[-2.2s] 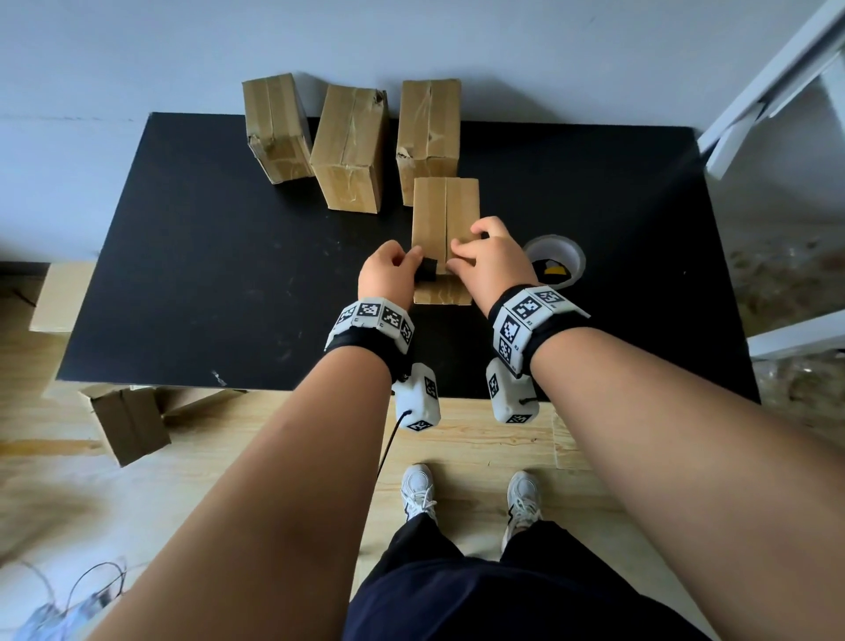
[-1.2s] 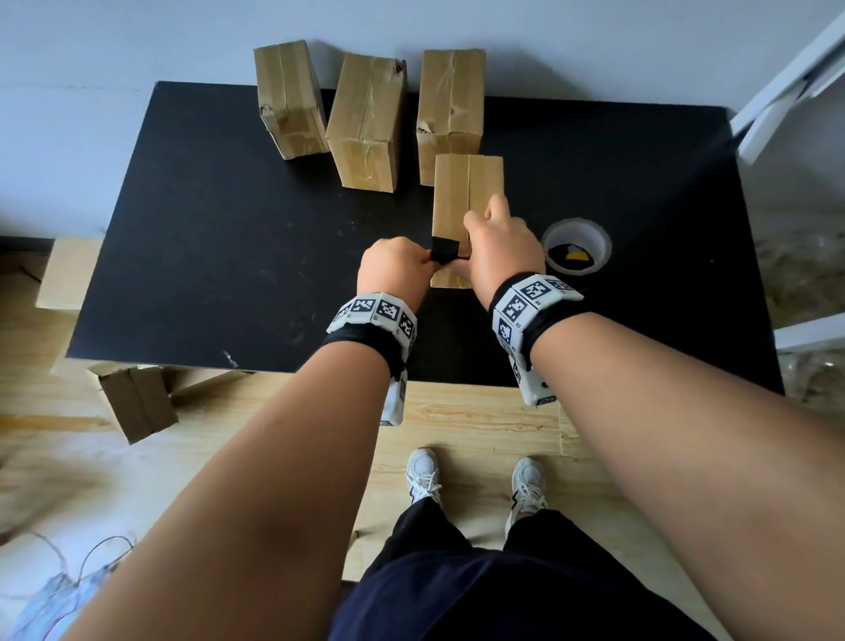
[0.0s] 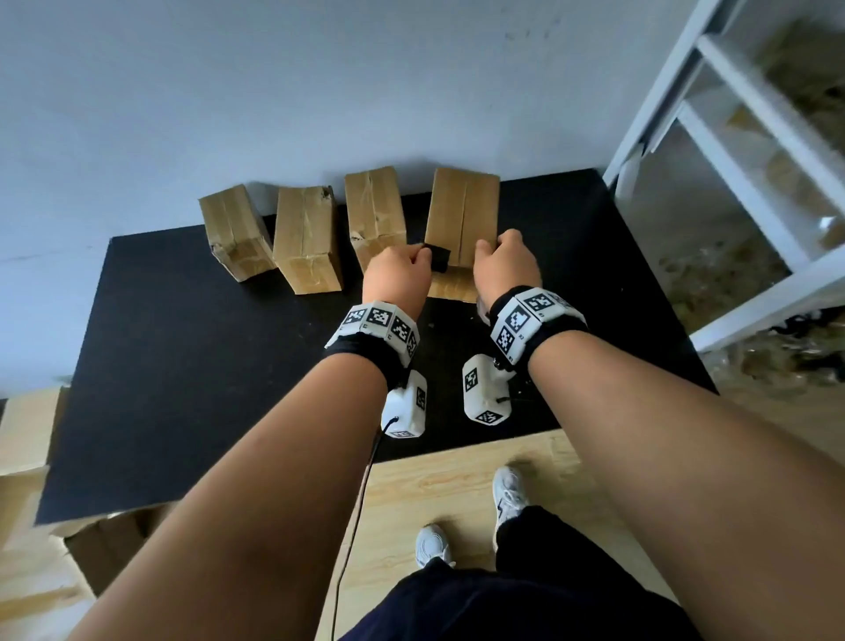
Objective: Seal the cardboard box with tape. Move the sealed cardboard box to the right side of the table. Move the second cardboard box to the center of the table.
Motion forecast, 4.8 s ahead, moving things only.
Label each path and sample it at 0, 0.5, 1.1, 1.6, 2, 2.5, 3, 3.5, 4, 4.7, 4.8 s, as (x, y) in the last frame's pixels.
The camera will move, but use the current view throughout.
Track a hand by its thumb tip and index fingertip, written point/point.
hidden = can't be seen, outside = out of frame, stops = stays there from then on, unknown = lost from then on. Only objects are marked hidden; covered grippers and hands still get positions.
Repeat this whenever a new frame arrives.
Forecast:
cardboard box with white label: (461, 231) (476, 195) (477, 183) (480, 189) stops
cardboard box with clear tape: (375, 214) (375, 214) (375, 214) (379, 215) (393, 253) (380, 302) (385, 301) (384, 302) (383, 303) (380, 310) (380, 309)
left hand: (423, 245)/(431, 256) (455, 201)/(457, 206) (440, 190)/(442, 195) (354, 229)/(353, 213) (373, 269)/(375, 259) (383, 336)/(396, 326) (387, 317)/(389, 288) (386, 319)/(387, 289) (388, 320)/(387, 291) (400, 318)/(386, 293) (400, 318)/(386, 294)
right hand: (486, 237)/(497, 241) (502, 189)/(511, 191) (493, 168)/(497, 156) (408, 217)/(409, 229) (412, 251)/(431, 250) (426, 295)/(423, 272) (404, 310)/(418, 319) (406, 323)/(412, 326) (403, 332)/(411, 321) (427, 314)/(428, 327) (421, 307)/(426, 329)

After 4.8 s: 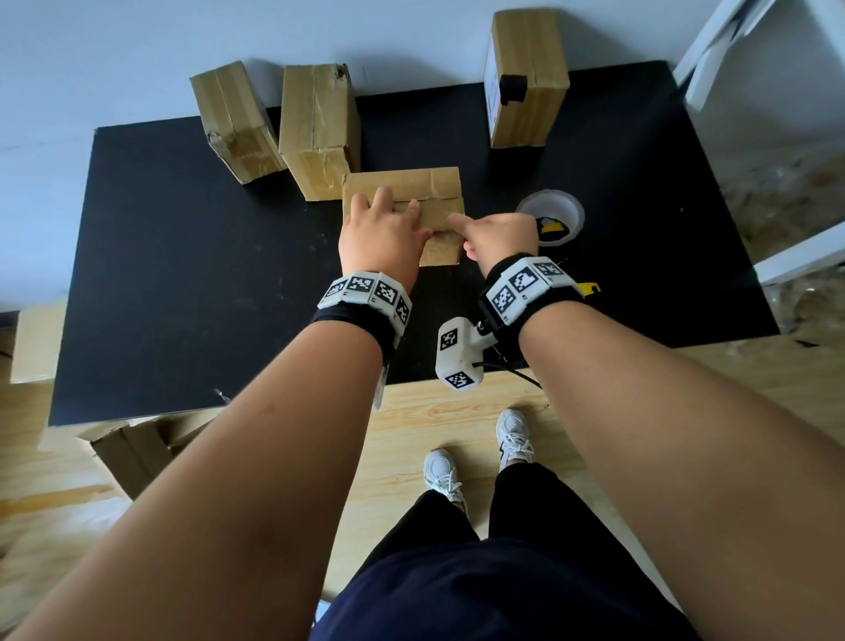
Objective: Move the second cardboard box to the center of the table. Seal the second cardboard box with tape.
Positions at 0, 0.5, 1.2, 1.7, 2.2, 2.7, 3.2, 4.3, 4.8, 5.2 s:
roll of black tape: (549, 218) (549, 218) (549, 218) (548, 219) (552, 202) (553, 203) (557, 234) (529, 242) (529, 228) (534, 226)
left hand: (428, 226)/(412, 197) (429, 226)/(414, 200) (480, 224)/(483, 202) (511, 243)/(512, 227) (518, 216)/(509, 194) (519, 186)/(514, 183) (533, 202)/(526, 201) (454, 214)/(447, 233) (430, 214)/(431, 226) (458, 238)/(461, 260)
right hand: (452, 214)/(457, 240) (463, 222)/(459, 231) (578, 233)/(562, 217) (567, 243)/(548, 238) (585, 207)/(557, 189) (583, 197)/(569, 187) (571, 217)/(562, 222) (502, 220)/(527, 231) (495, 211)/(534, 212) (501, 211)/(532, 217)

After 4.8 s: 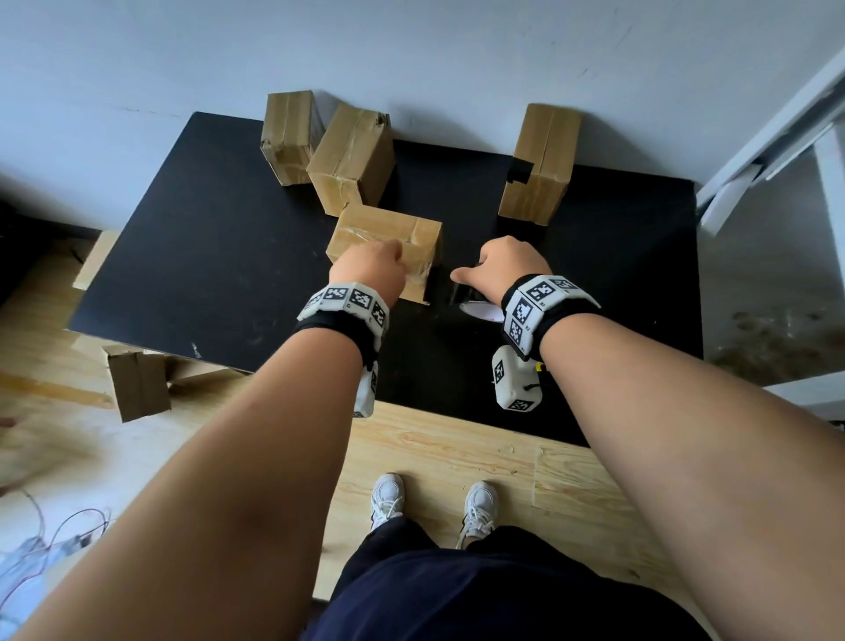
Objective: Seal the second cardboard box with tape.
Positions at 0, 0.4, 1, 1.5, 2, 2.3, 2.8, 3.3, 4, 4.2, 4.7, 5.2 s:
roll of black tape: (481, 293) (482, 293) (503, 309) (466, 295) (459, 279) (460, 278) (459, 280) (454, 276) (447, 280) (453, 283) (461, 282) (470, 278)
yellow and black utility knife: (525, 360) (525, 360) (525, 360) (525, 360) (525, 360) (525, 360) (525, 360) (525, 360) hidden hidden hidden (522, 320)
left hand: (396, 256)/(396, 266) (417, 283)/(415, 303) (446, 283)/(444, 294) (411, 264)/(407, 277) (410, 258)/(402, 274) (411, 259)/(404, 277) (413, 261)/(400, 265) (416, 264)/(425, 252) (419, 255)/(422, 252) (427, 256)/(424, 255) (436, 260)/(419, 259) (426, 264)/(427, 256)
right hand: (451, 270)/(484, 282) (456, 271)/(478, 285) (470, 273)/(489, 292) (439, 265)/(461, 280) (430, 259)/(461, 270) (433, 258)/(462, 268) (432, 262)/(460, 272) (439, 256)/(456, 277) (438, 257)/(445, 270) (446, 253)/(450, 270) (494, 262)/(485, 257) (518, 339)/(540, 315)

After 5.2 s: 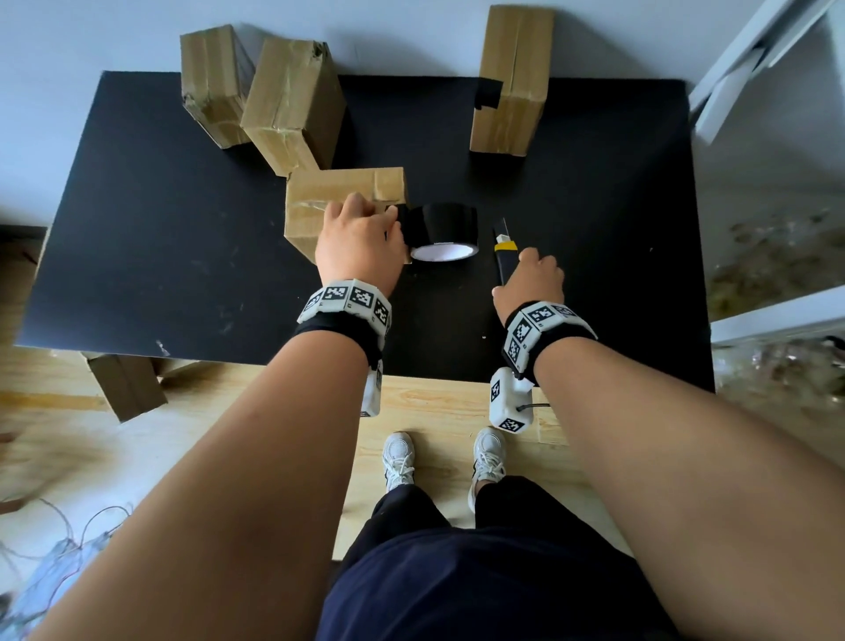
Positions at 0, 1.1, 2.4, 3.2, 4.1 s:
yellow and black utility knife: (508, 267) (445, 255) (423, 268) (432, 280) (483, 238)
right hand: (506, 288)/(527, 258) (429, 242)/(428, 196) (420, 241)/(415, 208) (431, 264)/(421, 234) (480, 236)/(479, 196)

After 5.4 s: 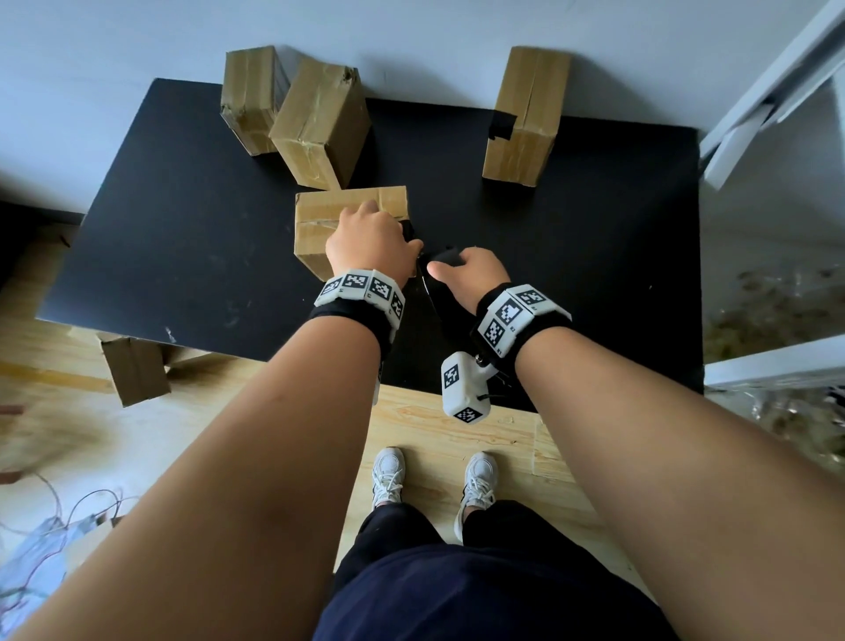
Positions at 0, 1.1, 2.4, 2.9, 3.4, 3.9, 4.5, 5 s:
roll of black tape: (446, 278) (477, 271) (513, 255) stops
left hand: (420, 236)/(393, 235) (414, 238)/(395, 235) (379, 229)/(391, 223) (379, 226)/(393, 221) (382, 225)/(395, 223) (385, 224)/(394, 221) stops
right hand: (430, 263)/(442, 282) (466, 259)/(468, 261) (413, 243)/(413, 259) (419, 242)/(410, 249) (416, 247)/(409, 254) (414, 243)/(423, 254) (430, 258)/(413, 221) (423, 252)/(412, 224)

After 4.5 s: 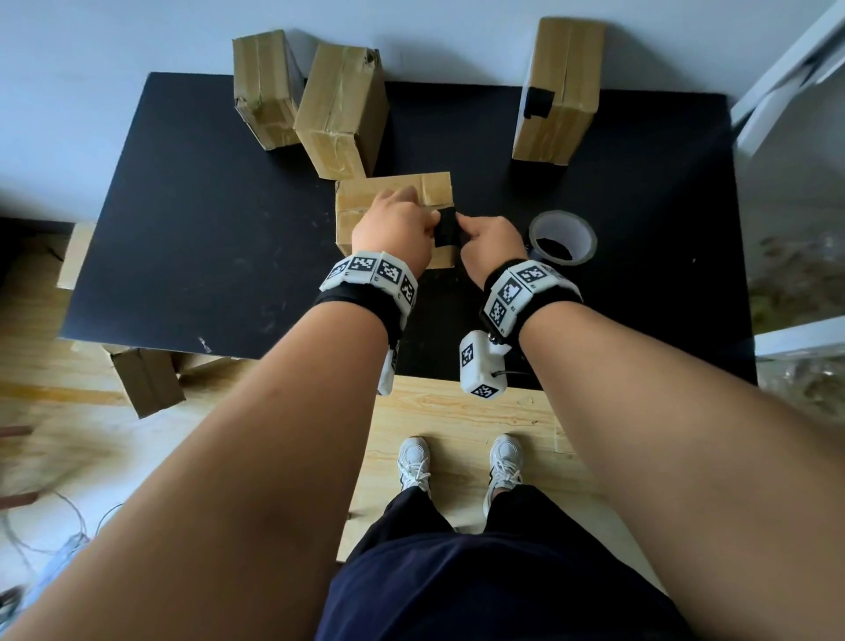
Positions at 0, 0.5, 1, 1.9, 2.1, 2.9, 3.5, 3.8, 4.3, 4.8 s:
left hand: (435, 209)/(428, 217) (435, 212)/(425, 216) (441, 210)/(434, 213) (454, 221)/(434, 227) (456, 221)/(434, 227) (457, 220)/(433, 229) (462, 222)/(431, 232) (456, 223)/(431, 226) (447, 215)/(428, 223) (440, 237)/(435, 222)
right hand: (479, 247)/(456, 209) (471, 241)/(455, 212) (475, 222)/(457, 219) (461, 227)/(459, 221) (466, 225)/(456, 219) (463, 243)/(462, 244) (472, 231)/(459, 232) (474, 231)/(459, 228) (463, 242)/(464, 238) (467, 244)/(465, 245)

